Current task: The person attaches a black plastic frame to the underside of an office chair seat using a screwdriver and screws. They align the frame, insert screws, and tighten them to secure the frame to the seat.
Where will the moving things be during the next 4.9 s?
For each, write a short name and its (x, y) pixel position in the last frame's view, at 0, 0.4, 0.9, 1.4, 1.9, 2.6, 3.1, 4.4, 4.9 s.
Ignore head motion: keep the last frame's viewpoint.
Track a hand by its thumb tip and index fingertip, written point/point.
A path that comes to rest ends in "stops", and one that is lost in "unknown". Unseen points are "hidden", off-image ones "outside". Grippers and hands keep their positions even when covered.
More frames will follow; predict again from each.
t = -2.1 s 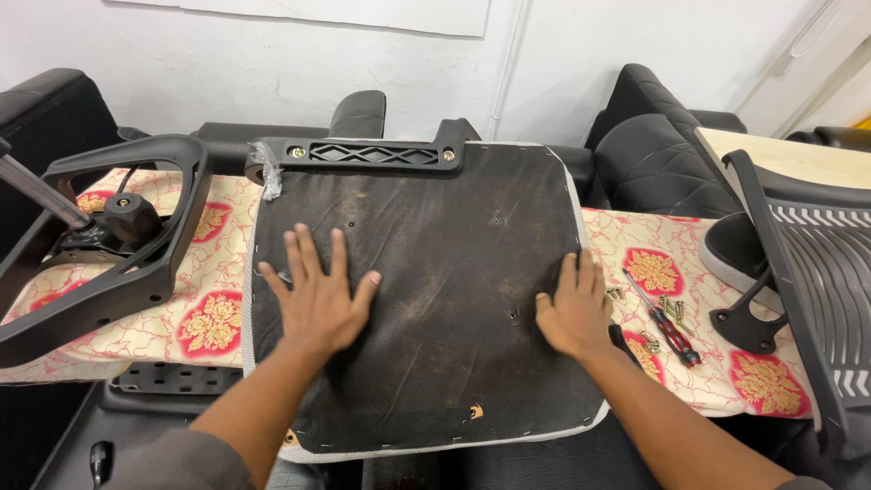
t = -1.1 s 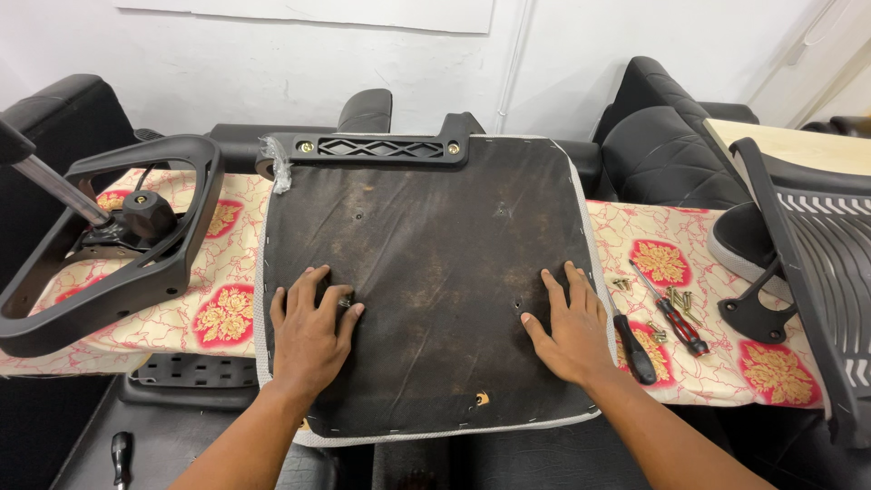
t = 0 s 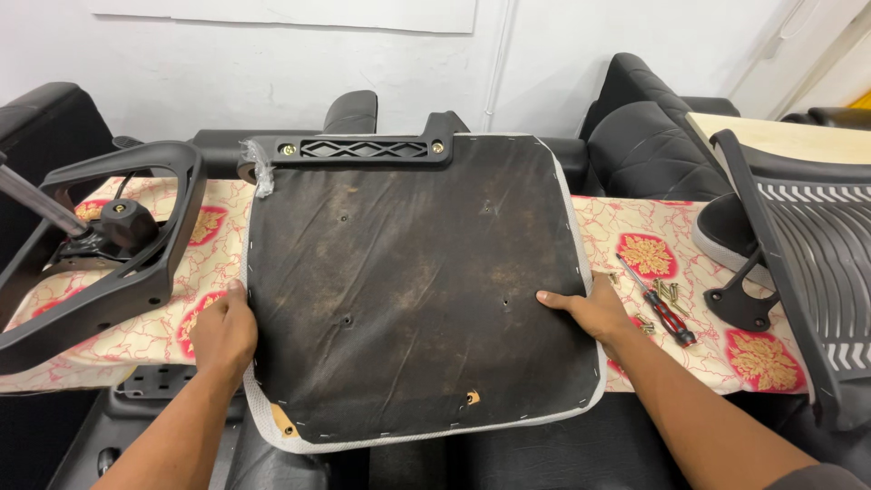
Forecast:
chair seat with black underside and one attached armrest: (418, 283) (425, 276) (435, 286) (434, 283) (438, 287) (440, 258) stops
left hand: (235, 284)/(248, 320) (254, 256)/(254, 291) (277, 253)/(267, 284) (298, 280)/(253, 260) (358, 303)/(326, 263) (340, 344)/(313, 298) (341, 350)/(313, 302) (71, 340)/(34, 303) outside
right hand: (544, 295)/(579, 278) (555, 283)/(568, 283) (565, 303)/(587, 302) (561, 303)/(597, 301) (562, 312)/(604, 270) (475, 295)/(484, 247) (475, 302)/(482, 256) (230, 288)/(236, 244) (169, 262)/(204, 229)

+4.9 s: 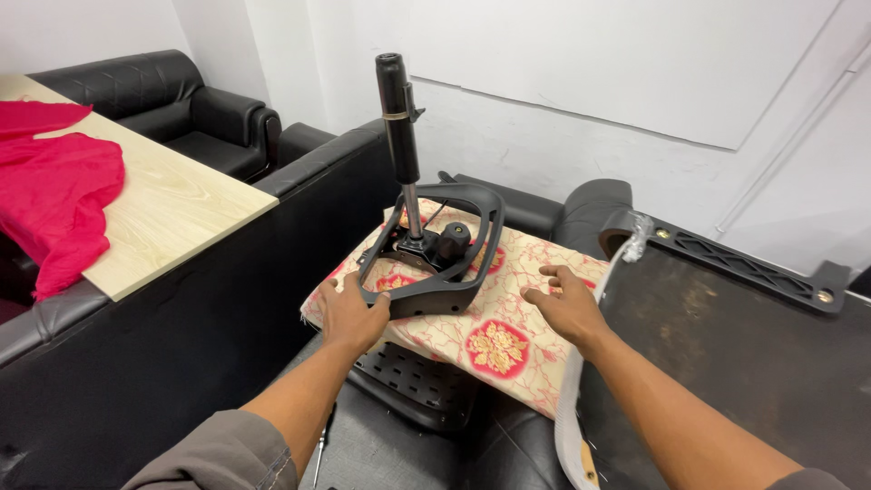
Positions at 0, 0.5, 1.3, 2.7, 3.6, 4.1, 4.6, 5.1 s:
black plastic armrest frame: (433, 252) (442, 250) (449, 253) (438, 110) (500, 235) (567, 329) (692, 440) outside
left hand: (387, 298)/(355, 274) (373, 281)/(341, 267) (374, 279)/(369, 268) (327, 174)/(320, 153) (343, 290)/(349, 262) (394, 360)/(407, 332) (487, 437)/(510, 406) outside/(615, 448)
right hand: (525, 294)/(545, 273) (501, 267)/(522, 266) (495, 280)/(503, 272) (486, 169)/(501, 153) (531, 323)/(524, 326) (601, 447)/(591, 444) outside outside

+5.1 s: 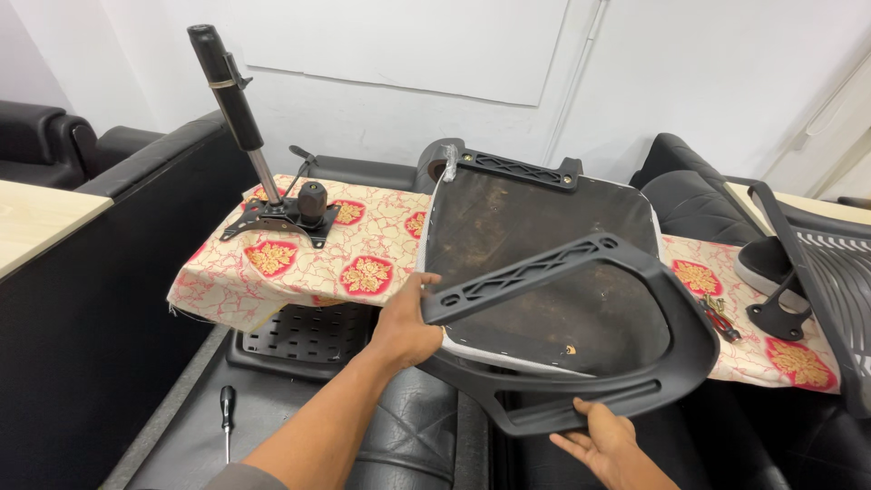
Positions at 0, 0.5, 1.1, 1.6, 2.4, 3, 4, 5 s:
chair seat with black underside and one attached armrest: (542, 265) (542, 265) (542, 265) (550, 263) (561, 250) stops
black plastic armrest frame: (572, 338) (581, 378) (580, 436) (572, 441) (562, 436) (569, 433) (572, 425) (550, 367)
left hand: (435, 330)/(433, 286) (469, 356)/(476, 337) (494, 408)/(498, 392) (497, 416)/(502, 400) (491, 410)/(496, 397) (489, 410)/(495, 397) (488, 388)/(497, 371) (466, 329)/(446, 282)
right hand: (578, 404)/(574, 413) (686, 417)/(682, 417) (644, 360)/(645, 372) (604, 349)/(605, 375) (618, 337)/(612, 352) (633, 330)/(628, 339) (616, 445)/(615, 389) (608, 360)/(618, 325)

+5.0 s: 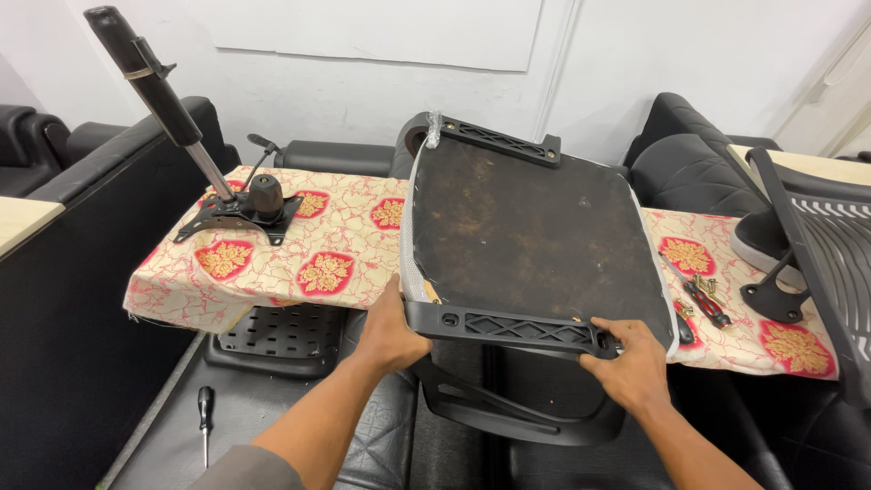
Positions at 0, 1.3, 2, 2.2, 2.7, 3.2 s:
left hand: (425, 334)/(406, 281) (424, 370)/(426, 304) (431, 284)/(410, 299) (434, 254)/(416, 278) (456, 251)/(413, 277) (445, 270)/(408, 293)
right hand: (585, 359)/(597, 320) (590, 364)/(598, 326) (589, 367)/(597, 330) (590, 367)/(598, 330) (599, 370)/(603, 332) (603, 378)/(606, 339)

